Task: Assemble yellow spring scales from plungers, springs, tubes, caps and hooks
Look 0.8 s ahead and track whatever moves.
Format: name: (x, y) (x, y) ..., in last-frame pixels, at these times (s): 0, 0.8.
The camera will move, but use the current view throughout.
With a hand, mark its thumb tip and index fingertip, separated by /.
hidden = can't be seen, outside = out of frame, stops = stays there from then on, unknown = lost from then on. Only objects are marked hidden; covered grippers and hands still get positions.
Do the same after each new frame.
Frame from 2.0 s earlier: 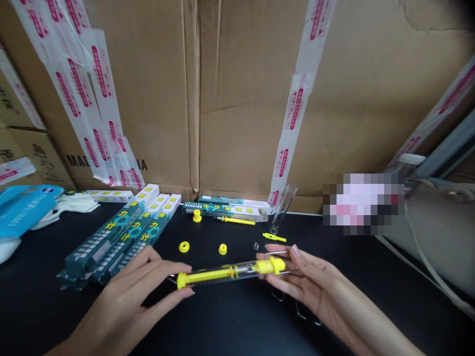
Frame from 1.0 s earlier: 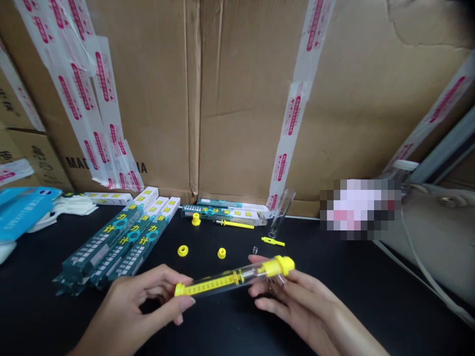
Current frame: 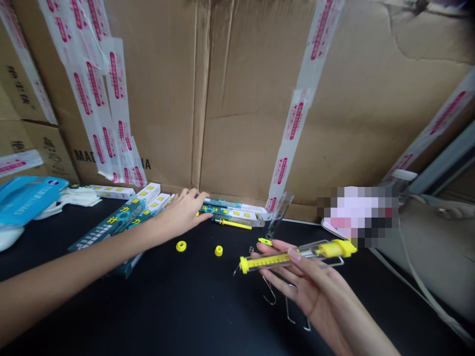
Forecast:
assembled yellow spring scale: (297, 257) (340, 237)
left hand: (209, 212)/(210, 201) (201, 232)/(195, 216)
right hand: (293, 243)/(272, 240) (339, 226)/(315, 225)

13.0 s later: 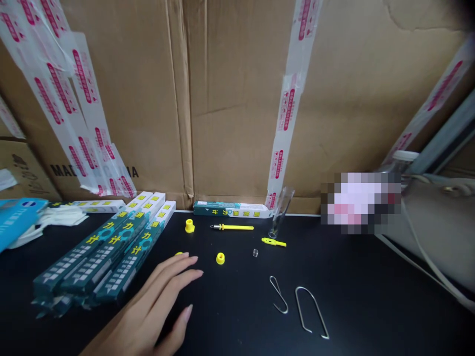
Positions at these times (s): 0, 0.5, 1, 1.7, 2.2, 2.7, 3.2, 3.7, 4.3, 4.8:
yellow plunger with spring: (234, 227) (234, 227) (234, 227) (228, 229) (235, 266) (239, 276) (246, 292) (230, 298) (226, 309) (222, 319)
yellow ring cap: (180, 255) (180, 255) (180, 255) (180, 255) (188, 275) (214, 308) (214, 307) (214, 293) (218, 309) (232, 316)
left hand: (183, 303)/(200, 272) (201, 299)/(220, 278) (199, 297)/(218, 295) (193, 284)/(205, 291) (171, 276)/(196, 267) (224, 321)/(224, 307) (221, 325)/(223, 305) (219, 308)/(216, 291) (225, 328)/(221, 299) (200, 269)/(220, 286)

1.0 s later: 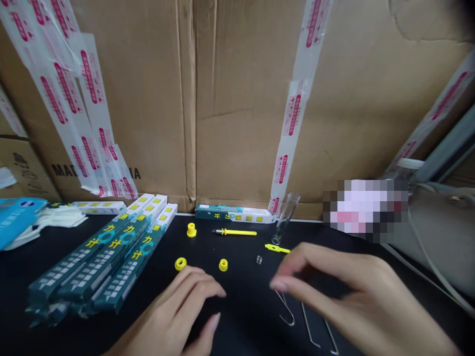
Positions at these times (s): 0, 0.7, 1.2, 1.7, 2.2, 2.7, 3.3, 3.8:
yellow plunger with spring: (236, 232) (231, 234) (240, 274) (246, 285) (255, 304) (236, 308) (232, 320) (229, 332)
yellow ring cap: (180, 264) (180, 264) (190, 282) (218, 318) (218, 317) (219, 302) (223, 320) (238, 328)
left hand: (203, 306)/(223, 305) (197, 292)/(209, 300) (173, 283)/(198, 273) (229, 332)/(229, 317) (226, 337)/(227, 315) (224, 319)/(220, 300) (231, 341)/(226, 308) (206, 277)/(225, 295)
right hand: (274, 274)/(254, 249) (235, 235)/(234, 232) (247, 281)/(237, 283) unknown

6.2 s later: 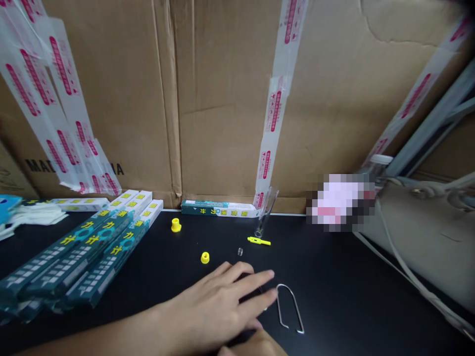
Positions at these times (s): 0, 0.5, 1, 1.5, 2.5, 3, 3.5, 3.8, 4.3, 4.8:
yellow plunger with spring: hidden hidden (240, 285) (236, 304) (242, 301) (244, 296) (229, 296) (227, 301) (227, 300) (225, 307)
yellow ring cap: hidden hidden hidden (252, 320) (256, 315) (254, 311) hidden hidden hidden (246, 323)
small looped metal hook: hidden (240, 280) (193, 288) (201, 311) (210, 327) (208, 309) (193, 282) (190, 279) (190, 278) (187, 276)
left hand: (260, 330)/(276, 292) (236, 322)/(258, 313) (187, 283)/(201, 260) (195, 311)/(202, 302) outside/(214, 325) (212, 321)/(215, 317) (203, 283)/(197, 287) (203, 278)/(193, 286) (200, 277)/(189, 285) (198, 275)/(196, 265)

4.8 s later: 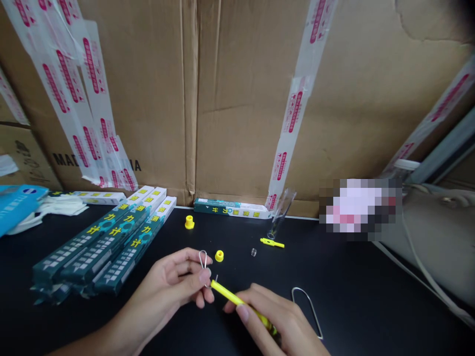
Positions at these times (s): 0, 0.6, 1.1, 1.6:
yellow ring cap: (264, 322) (269, 313) (269, 315) (267, 322)
small looped metal hook: (206, 271) (205, 281) (214, 288) (221, 283)
left hand: (219, 270)/(213, 261) (221, 285)/(202, 286) (225, 297)/(216, 288) (220, 291)/(216, 300)
right hand: (236, 303)/(224, 318) (239, 292)/(222, 302) (240, 294)/(222, 301) (241, 302)/(225, 308)

